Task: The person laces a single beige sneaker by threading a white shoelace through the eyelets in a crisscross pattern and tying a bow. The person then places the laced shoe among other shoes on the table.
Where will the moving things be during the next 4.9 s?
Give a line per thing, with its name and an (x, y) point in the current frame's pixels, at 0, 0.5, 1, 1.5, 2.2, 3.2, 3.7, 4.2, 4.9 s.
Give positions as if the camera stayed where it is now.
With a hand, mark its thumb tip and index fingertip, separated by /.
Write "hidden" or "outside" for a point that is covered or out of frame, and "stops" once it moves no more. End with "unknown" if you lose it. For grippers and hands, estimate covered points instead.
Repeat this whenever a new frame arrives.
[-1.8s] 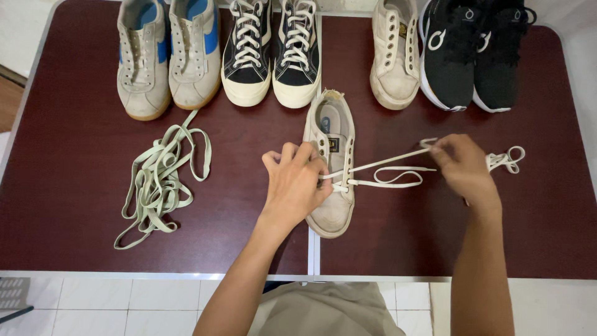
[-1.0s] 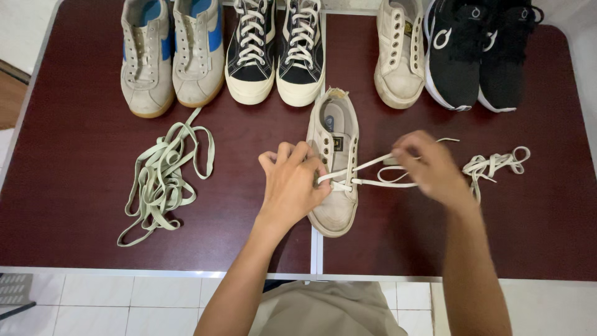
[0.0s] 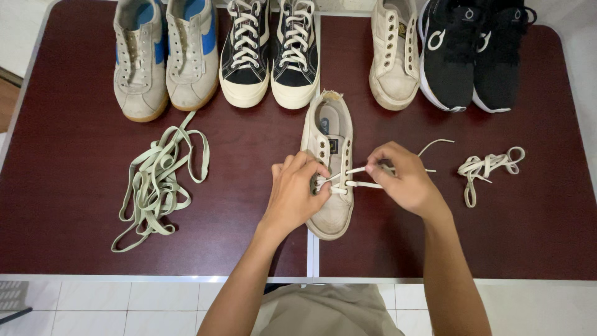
white shoelace: (351, 178) (349, 178) (348, 178) (347, 178) (349, 178) (379, 180) (382, 184) (361, 174) (374, 179)
left hand: (329, 186)/(326, 178) (336, 179)/(333, 175) (336, 177)/(336, 172) (331, 177)/(329, 171) (329, 193)/(331, 171) (363, 186)/(362, 179) (387, 198)/(393, 170) (322, 158)/(324, 151) (332, 184)/(333, 168)
right hand: (369, 169)/(373, 165) (350, 177)/(357, 170) (354, 179)/(358, 173) (347, 175)/(350, 172) (359, 177)/(367, 168) (453, 171)/(454, 194) (388, 176)/(388, 194) (437, 168)/(432, 182) (502, 153)/(491, 147)

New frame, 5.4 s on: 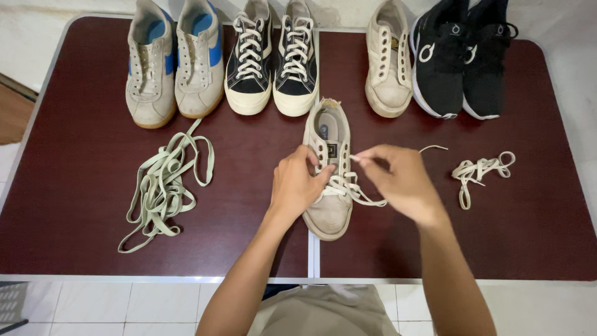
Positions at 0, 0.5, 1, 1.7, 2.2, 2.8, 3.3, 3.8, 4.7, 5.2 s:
white shoelace: (354, 187) (333, 183) (326, 184) (323, 182) (320, 179) (322, 184) (320, 182) (319, 180) (323, 182) (323, 184)
left hand: (332, 168)/(312, 166) (322, 168)/(311, 168) (317, 167)/(309, 167) (307, 178)/(304, 178) (259, 157)/(259, 159) (306, 185)/(308, 174) (266, 167)/(263, 163) (241, 158)/(235, 144) (247, 159)/(244, 156) (308, 185)/(311, 168)
right hand: (365, 165)/(358, 159) (330, 178)/(329, 176) (325, 179)/(323, 176) (326, 180)/(325, 171) (326, 181)/(327, 166) (313, 192)/(318, 168) (312, 195)/(320, 169) stops

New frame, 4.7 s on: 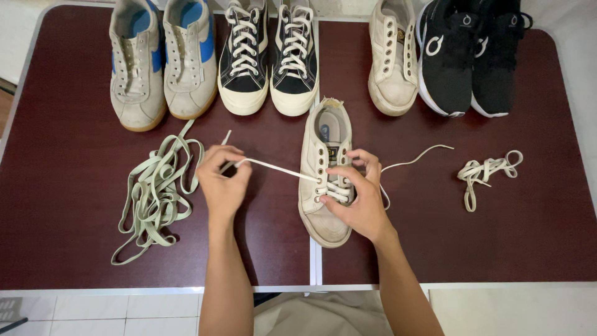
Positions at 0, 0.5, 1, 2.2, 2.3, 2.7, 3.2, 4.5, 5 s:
white shoelace: (326, 185) (327, 188) (327, 188) (311, 179) (312, 187) (319, 187) (323, 179) (329, 179) (338, 180)
left hand: (246, 163)/(243, 160) (310, 189)/(313, 172) (300, 184)/(298, 177) (293, 178)/(295, 165) (299, 176)/(302, 162) (293, 183)/(289, 178) (221, 187)/(219, 163) (328, 166)/(328, 158) (335, 173)/(332, 168)
right hand: (320, 202)/(327, 175) (319, 199)/(327, 173) (319, 201)/(326, 172) (287, 180)/(291, 145) (296, 172)/(294, 149) (323, 177)/(315, 166) (344, 156)/(339, 151) (333, 170)/(346, 162) (339, 168)/(347, 158)

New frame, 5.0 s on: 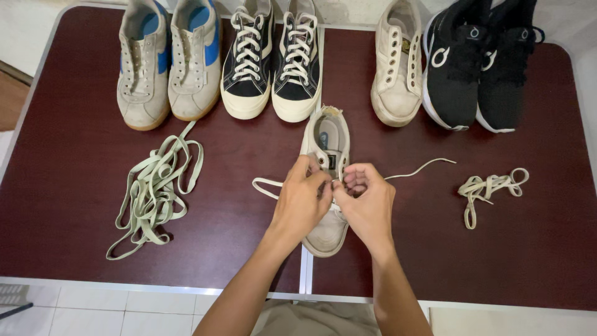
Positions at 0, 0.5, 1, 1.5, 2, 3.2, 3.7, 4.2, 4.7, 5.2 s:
white shoelace: (333, 193) (335, 194) (345, 192) (344, 189) (344, 190) (347, 191) (346, 190) (343, 191) stops
left hand: (330, 186)/(328, 181) (332, 184)/(333, 177) (326, 186)/(328, 176) (325, 185)/(326, 180) (328, 187)/(328, 182) (329, 186)/(331, 178) (332, 188)/(335, 181) (328, 191)/(333, 181) (325, 197)/(326, 180) (320, 209)/(323, 183)
right hand: (335, 181)/(345, 171) (338, 184)/(344, 174) (377, 173)/(372, 174) (398, 164)/(410, 154) (367, 179)/(370, 180) (379, 178)/(381, 178) (363, 178)/(366, 166) (357, 181)/(361, 178) (347, 180)/(354, 180) (355, 176)/(360, 179)

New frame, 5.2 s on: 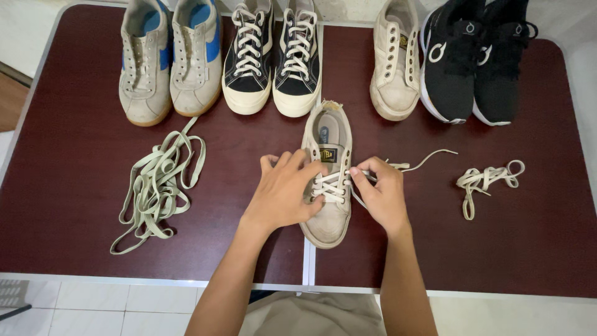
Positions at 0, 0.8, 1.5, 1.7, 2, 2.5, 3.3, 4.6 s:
white shoelace: (338, 185) (339, 183) (377, 187) (374, 183) (365, 180) (382, 187) (363, 173) (327, 181)
left hand: (320, 201)/(322, 175) (328, 202)/(328, 167) (379, 201)/(393, 178) (362, 187)/(371, 173) (341, 177)/(344, 167) (378, 196)/(386, 182) (333, 176)/(331, 152) (309, 168)/(306, 168)
right hand: (353, 169)/(358, 172) (350, 191)/(356, 192) (393, 185)/(394, 179) (411, 195)/(403, 197) (424, 195)/(423, 204) (389, 186)/(388, 194) (538, 142)/(544, 164) (321, 171)/(321, 165)

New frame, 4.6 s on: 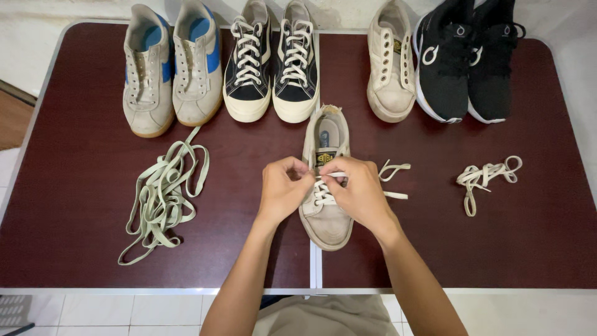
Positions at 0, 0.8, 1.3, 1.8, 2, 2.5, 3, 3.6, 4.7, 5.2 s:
left hand: (311, 173)/(308, 174) (311, 180)/(312, 172) (302, 175)/(299, 174) (259, 161)/(260, 162) (269, 166)/(265, 153) (311, 180)/(312, 172) (266, 165)/(266, 161) (317, 186)/(316, 172) (308, 183)/(308, 167) (309, 181)/(308, 174)
right hand: (324, 176)/(323, 170) (322, 175)/(326, 172) (316, 186)/(319, 169) (319, 187)/(320, 168) (318, 188)/(317, 166) (320, 187)/(322, 164) (319, 188)/(321, 167) (331, 196)/(336, 170) (334, 194)/(338, 169) (332, 195)/(334, 165)

